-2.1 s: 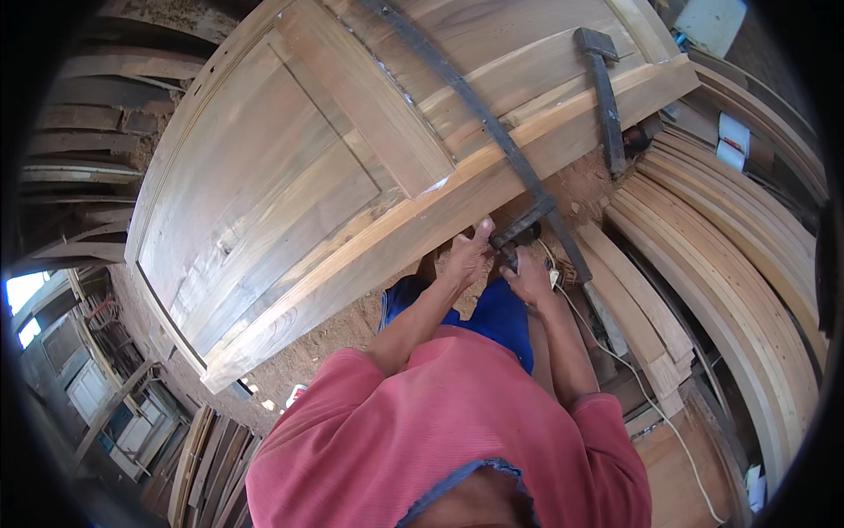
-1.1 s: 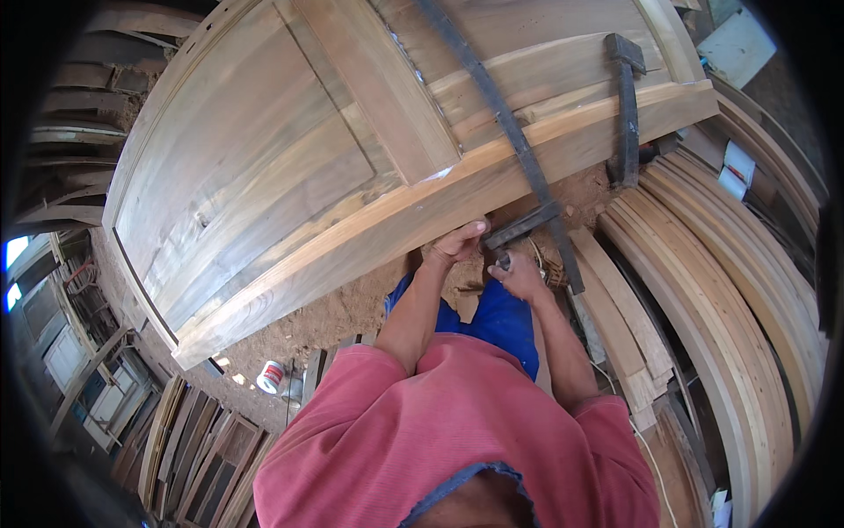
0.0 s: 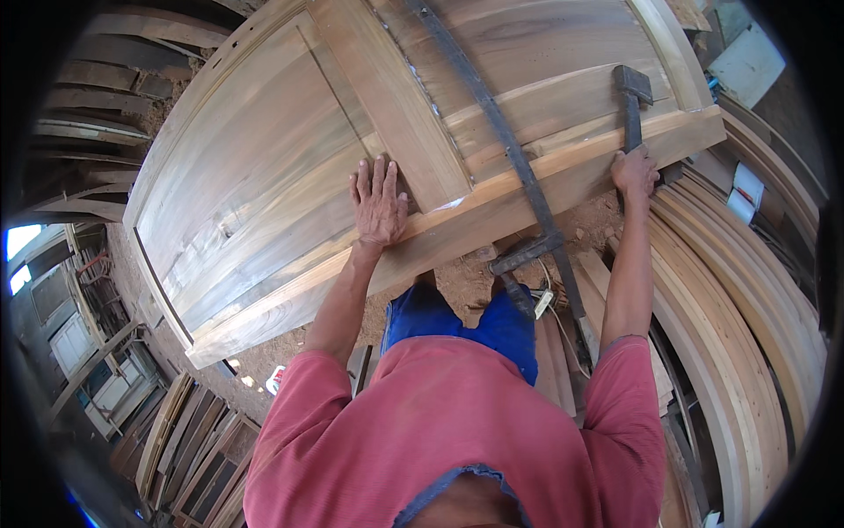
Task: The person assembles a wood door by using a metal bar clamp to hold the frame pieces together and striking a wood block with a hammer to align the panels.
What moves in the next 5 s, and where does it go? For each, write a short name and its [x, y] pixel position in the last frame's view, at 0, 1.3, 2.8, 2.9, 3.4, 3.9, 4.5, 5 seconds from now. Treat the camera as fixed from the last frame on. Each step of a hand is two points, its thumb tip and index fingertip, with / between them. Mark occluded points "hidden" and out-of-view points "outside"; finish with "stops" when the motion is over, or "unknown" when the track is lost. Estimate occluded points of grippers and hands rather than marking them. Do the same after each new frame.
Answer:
dark metal hammer: [633, 116] [493, 212] [425, 250] [409, 224] [325, 180] stops
long metal bar clamp: [512, 145] [512, 145] [512, 145] [512, 145] [470, 74] [508, 134] [503, 145] [501, 146]
left hand: [401, 196]/[391, 162] [406, 196]/[396, 164] [396, 193]/[393, 162] [373, 189]/[367, 160] [309, 219]/[289, 186] [429, 263]/[436, 223] [480, 278]/[476, 261] [482, 252]/[480, 243]
right hand: [618, 154]/[643, 150] [483, 215]/[489, 195] [422, 242]/[423, 238] [399, 210]/[402, 207] [472, 277]/[490, 253] [505, 279]/[514, 280] [503, 292]/[517, 284] [500, 291]/[511, 282]

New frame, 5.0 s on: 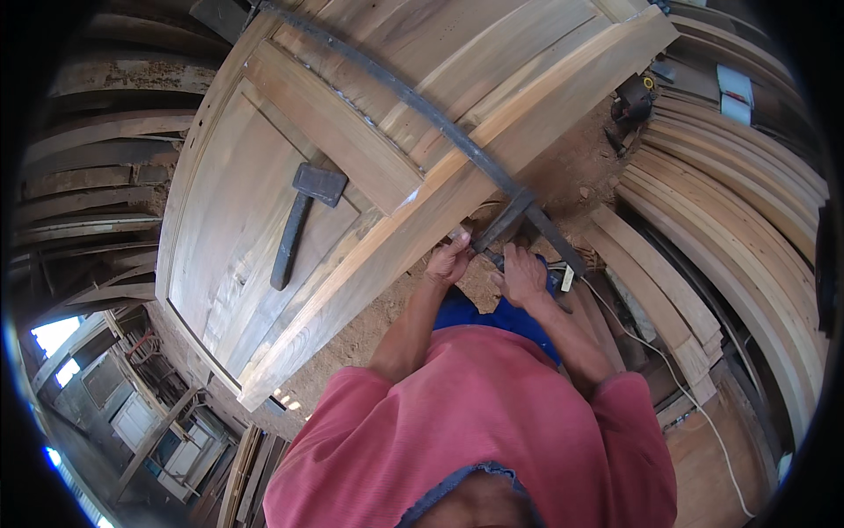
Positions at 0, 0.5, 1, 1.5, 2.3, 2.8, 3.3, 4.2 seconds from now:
dark metal hammer: [302, 209] [302, 209] [302, 209] [302, 209] [302, 209] [317, 207] [305, 76] [313, 39]
long metal bar clamp: [448, 129] [444, 126] [424, 92] [423, 102] [421, 101] [342, 34] stops
left hand: [466, 236]/[464, 228] [465, 238]/[468, 229] [420, 282]/[400, 243] [400, 268]/[393, 230] [391, 261]/[365, 214] [324, 252]/[313, 231] [308, 135]/[282, 123] [321, 130]/[296, 118]
right hand: [499, 271]/[507, 258] [500, 283]/[510, 278] [508, 268]/[517, 256] [488, 275]/[508, 252] [505, 268]/[513, 257] [321, 235]/[331, 239] [309, 78]/[315, 78] [313, 43]/[320, 41]

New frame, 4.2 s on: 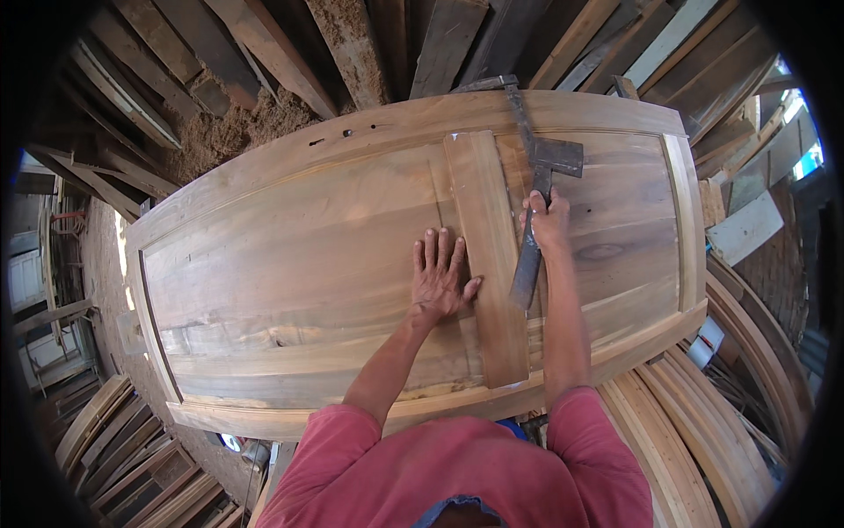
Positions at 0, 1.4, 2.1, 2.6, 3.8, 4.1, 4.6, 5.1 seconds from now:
dark metal hammer: [541, 198] [421, 61] [466, 249] [409, 338] stops
long metal bar clamp: [526, 132] [526, 132] [526, 132] [526, 132] [556, 315] [552, 299] [556, 331] [553, 342]
left hand: [479, 279]/[459, 240] [422, 185]/[395, 157] [411, 181]/[394, 156] [401, 205]/[392, 177] [516, 396]/[511, 388] [516, 397]/[511, 389] [523, 412]/[522, 409] [524, 408]/[521, 410]
right hand: [532, 194]/[532, 193] [430, 63]/[416, 50] [453, 250]/[470, 234] [520, 402]/[525, 392] [508, 436]/[526, 426] [511, 432]/[521, 425] [512, 440]/[528, 431] [511, 440]/[517, 428]

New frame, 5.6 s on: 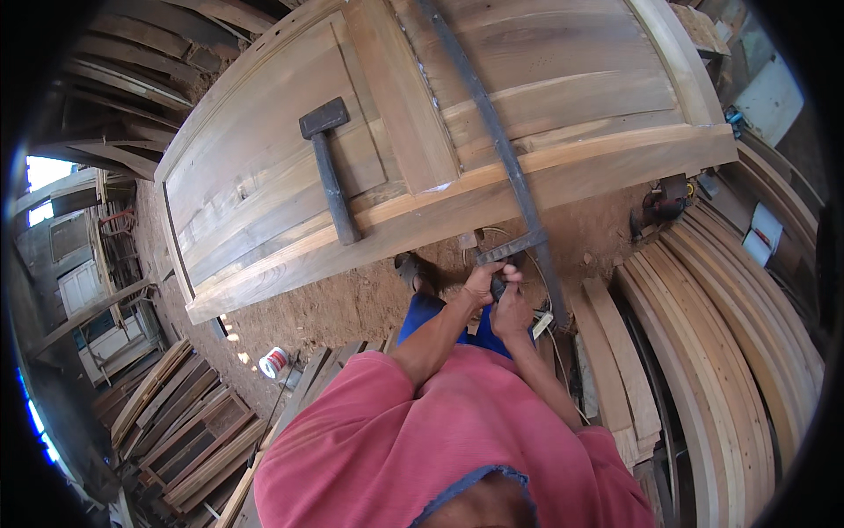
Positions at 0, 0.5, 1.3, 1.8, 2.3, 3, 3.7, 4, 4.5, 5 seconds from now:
dark metal hammer: [326, 158] [326, 158] [327, 154] [395, 175] [454, 189] [466, 200] [379, 156] [347, 170] [317, 196] hidden
long metal bar clamp: [498, 135] [498, 139] [367, 76] [367, 76] [367, 76] [367, 76] [367, 76] [367, 76] [367, 76] hidden
left hand: [506, 261]/[504, 264] [501, 261]/[500, 262] [373, 216]/[350, 204] [395, 263]/[382, 217] [434, 236]/[425, 189] [430, 235]/[420, 190] [427, 237]/[418, 208] [382, 293]/[365, 272] [356, 367]/[357, 367] [349, 353]/[356, 352]
right hand: [496, 306]/[512, 284] [491, 304]/[498, 291] [402, 213]/[413, 191] [398, 175]/[406, 179] [463, 191]/[467, 195] [471, 205]/[477, 211] [378, 157]/[391, 165] [351, 175]/[368, 171] [290, 244]/[301, 233] [241, 292]/[239, 282]

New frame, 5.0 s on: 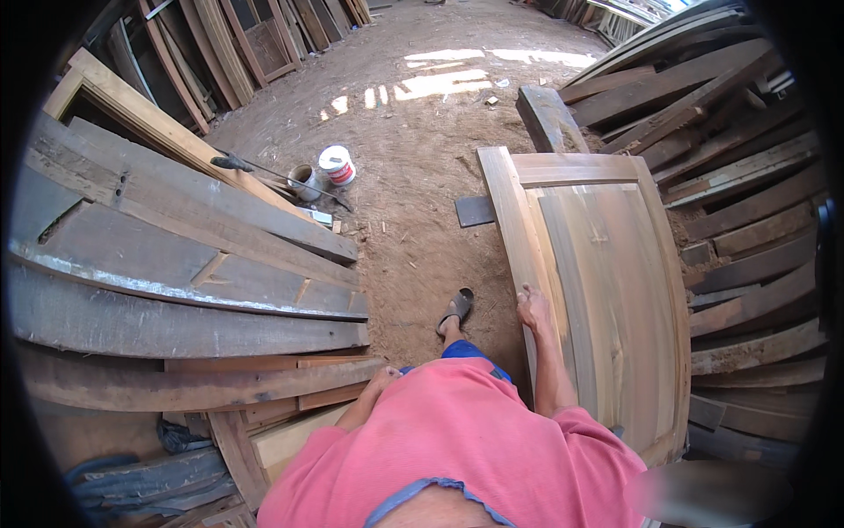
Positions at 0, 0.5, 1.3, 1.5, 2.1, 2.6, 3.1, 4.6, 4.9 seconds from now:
long metal bar clamp: [287, 180] [287, 180] [287, 180] [287, 180] [267, 183] [300, 150] [367, 70] [487, 183] [475, 167]
left hand: [400, 372]/[396, 374] [369, 294]/[369, 296] [284, 186]/[280, 199] [272, 170]/[263, 190] [250, 164]/[253, 171] [306, 126]/[310, 136] [382, 60]/[378, 63] [456, 128]/[463, 126] [479, 106]/[487, 105]
right hand: [522, 294]/[527, 284] [522, 195]/[521, 185] [493, 175]/[501, 171] [476, 165]/[483, 172] [448, 161]/[456, 166] [423, 150]/[431, 156] [393, 119]/[400, 111] [512, 150]/[497, 145] [489, 185]/[485, 181]

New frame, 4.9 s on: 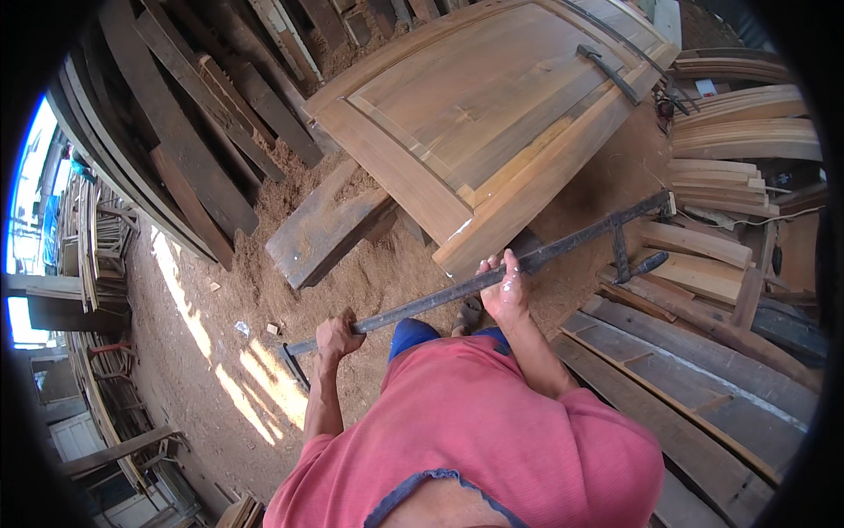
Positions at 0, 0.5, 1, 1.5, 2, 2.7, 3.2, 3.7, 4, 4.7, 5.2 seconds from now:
long metal bar clamp: [481, 281] [423, 207] [411, 138] [458, 169] [470, 185] [464, 169] [464, 169] [464, 169] [464, 169] [464, 169] [438, 165]
small wood block: [515, 393] [515, 393] [515, 393] [515, 393] [515, 393] [515, 393] [508, 385] [500, 356] [493, 329] [453, 199] [404, 133]
left hand: [359, 331]/[350, 322] [334, 202]/[338, 192] [365, 121]/[370, 106] [363, 125]/[370, 104] [356, 120]/[363, 103] [364, 162]/[374, 150] [382, 124]/[378, 104] [360, 140]/[353, 128] [399, 166]/[376, 153] [453, 214]/[459, 198] [403, 132]/[402, 136]
right hand: [509, 249]/[503, 258] [497, 211]/[485, 207] [485, 174]/[474, 168] [533, 216]/[545, 220] [531, 248]/[550, 256] [501, 391]/[501, 396] [498, 390]/[503, 389] [476, 371]/[481, 371] [507, 350]/[517, 356] [471, 199]/[472, 211] [551, 244]/[576, 243]

